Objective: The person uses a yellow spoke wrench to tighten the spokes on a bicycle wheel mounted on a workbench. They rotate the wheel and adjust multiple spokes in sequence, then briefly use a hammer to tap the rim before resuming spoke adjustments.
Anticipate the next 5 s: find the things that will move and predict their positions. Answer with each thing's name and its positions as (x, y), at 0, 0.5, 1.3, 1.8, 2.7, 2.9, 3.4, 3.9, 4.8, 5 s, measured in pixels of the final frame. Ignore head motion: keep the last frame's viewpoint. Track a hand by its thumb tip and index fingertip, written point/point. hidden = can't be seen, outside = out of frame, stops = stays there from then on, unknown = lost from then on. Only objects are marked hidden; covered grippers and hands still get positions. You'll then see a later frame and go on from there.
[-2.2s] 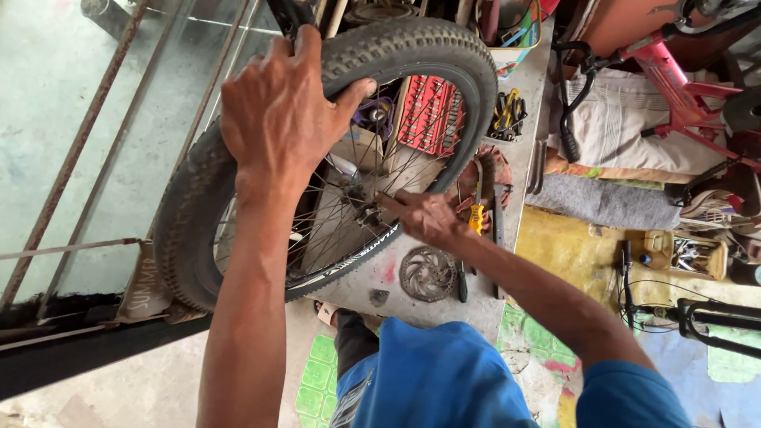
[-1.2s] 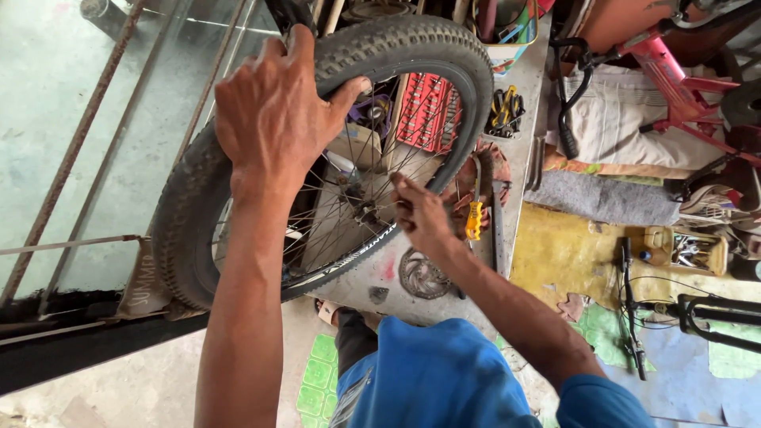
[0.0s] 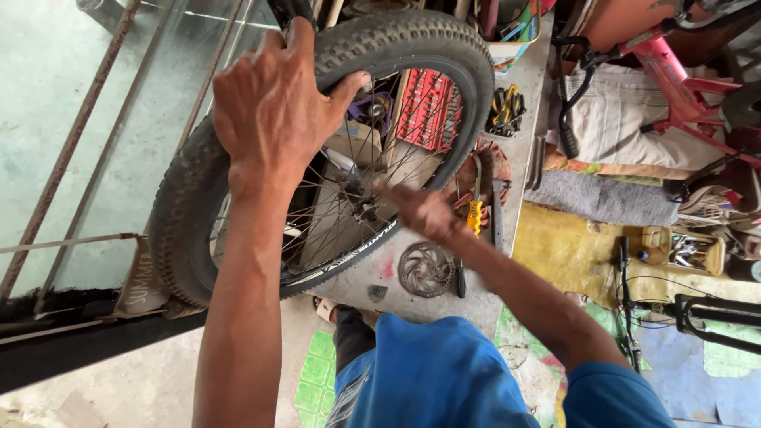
right hand: (401, 198)/(382, 176) (402, 192)/(382, 174) (439, 152)/(419, 130) (429, 174)/(411, 150) (414, 179)/(405, 157) (411, 174)/(403, 155) (408, 174)/(400, 172) (408, 166)/(409, 170) (443, 136)/(442, 144) (431, 145)/(434, 146)

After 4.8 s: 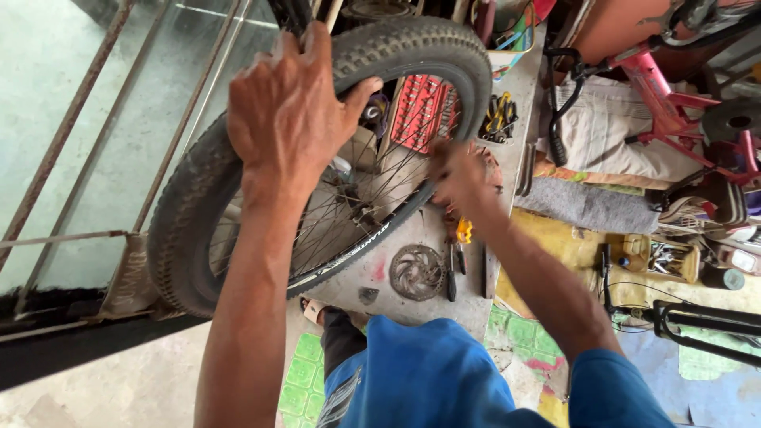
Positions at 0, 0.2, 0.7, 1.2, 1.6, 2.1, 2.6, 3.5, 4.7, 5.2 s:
left hand: (372, 83)/(310, 33) (364, 82)/(301, 34) (356, 82)/(291, 35) (375, 80)/(311, 24) (379, 78)/(317, 1) (376, 74)/outside (371, 75)/(312, 3) (376, 79)/(315, 23) (372, 80)/(312, 13) (371, 80)/(314, 7)
right hand: (438, 140)/(436, 148) (426, 148)/(428, 150) (422, 152)/(422, 156) (392, 188)/(385, 183) (392, 190)/(387, 190) (393, 201)/(388, 178) (408, 191)/(395, 175) (433, 155)/(418, 136) (391, 191)/(383, 191) (392, 214)/(382, 194)

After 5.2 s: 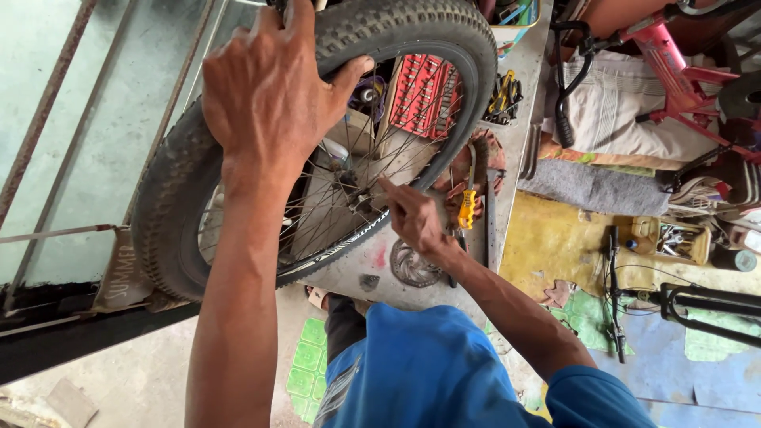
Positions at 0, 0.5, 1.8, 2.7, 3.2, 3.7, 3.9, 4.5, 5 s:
bicycle wheel with knobby black tire: (314, 151) (315, 150) (339, 160) (378, 196) (381, 212) (376, 193) (359, 173) (341, 151) (336, 145)
claw hammer with dark handle: (491, 216) (491, 216) (491, 216) (491, 216) (491, 216) (491, 216) (491, 216) (493, 216) (508, 215)
left hand: (363, 61)/outside (363, 62)/outside (416, 70)/outside (459, 141)/(398, 109) (447, 175)/(403, 129) (448, 167)/(392, 126) (432, 137)/(365, 92) (394, 87)/(334, 7) (387, 80)/(328, 0)
right hand: (392, 200)/(381, 180) (402, 192)/(391, 177) (399, 210)/(400, 215) (383, 255)/(391, 231) (391, 267)/(397, 250) (392, 268)/(396, 257) (416, 243)/(419, 238) (481, 219)/(497, 211) (497, 216)/(503, 221)

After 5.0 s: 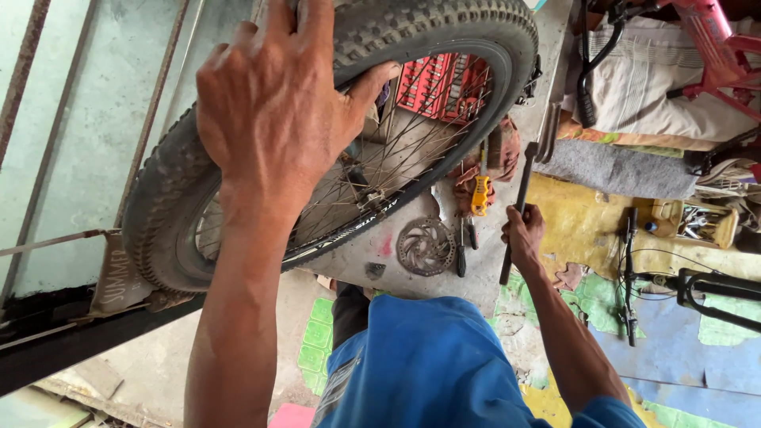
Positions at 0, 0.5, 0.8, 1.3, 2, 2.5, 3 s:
claw hammer with dark handle: (520, 212) (469, 250) (442, 252) (438, 245) (433, 246) (434, 247) (439, 239)
left hand: (387, 69)/outside (393, 54)/(328, 2) (402, 48)/(341, 11) unknown
right hand: (508, 203)/(514, 207) (473, 250)/(458, 243) (454, 244)/(438, 244) (448, 243)/(431, 242) (449, 243)/(434, 244) (446, 245)/(431, 243) (452, 240)/(435, 238)

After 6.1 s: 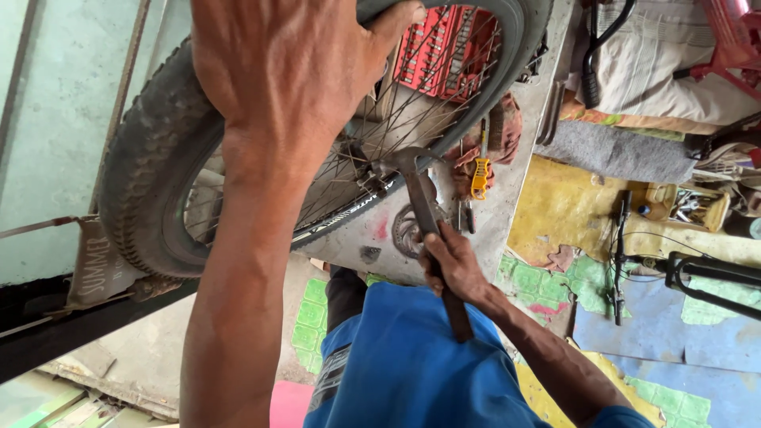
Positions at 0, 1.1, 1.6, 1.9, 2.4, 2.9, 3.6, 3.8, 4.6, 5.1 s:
bicycle wheel with knobby black tire: (325, 117) (322, 128) (321, 130) (312, 133) (298, 138) (318, 140) (338, 155) (336, 158) (312, 144) (313, 131)
claw hammer with dark handle: (432, 238) (433, 241) (448, 235) (413, 257) (510, 212) (492, 215) stops
left hand: (410, 0)/outside (397, 9)/(322, 40) (392, 14)/(322, 52) unknown
right hand: (435, 232)/(425, 237) (438, 233)/(430, 240) (443, 232)/(433, 237) (412, 252)/(410, 258) (502, 193)/(500, 207) (480, 193)/(490, 211) (367, 233)/(363, 200) (371, 237)/(364, 207) (428, 187)/(436, 176) (436, 185)/(442, 175)

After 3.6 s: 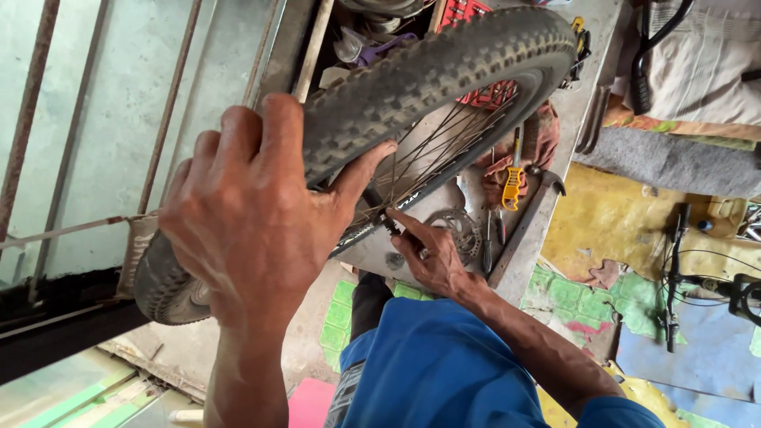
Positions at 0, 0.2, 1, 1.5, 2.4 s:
bicycle wheel with knobby black tire: (354, 166) (353, 170) (333, 155) (337, 141) (334, 136)
left hand: (383, 151)/(286, 118) (387, 148)/(288, 114) (391, 91)/(289, 13) (397, 61)/outside (413, 19)/outside
right hand: (392, 240)/(389, 207) (396, 244)/(390, 214) (458, 195)/(467, 184) (467, 193)/(473, 183) (443, 152)/(427, 135)

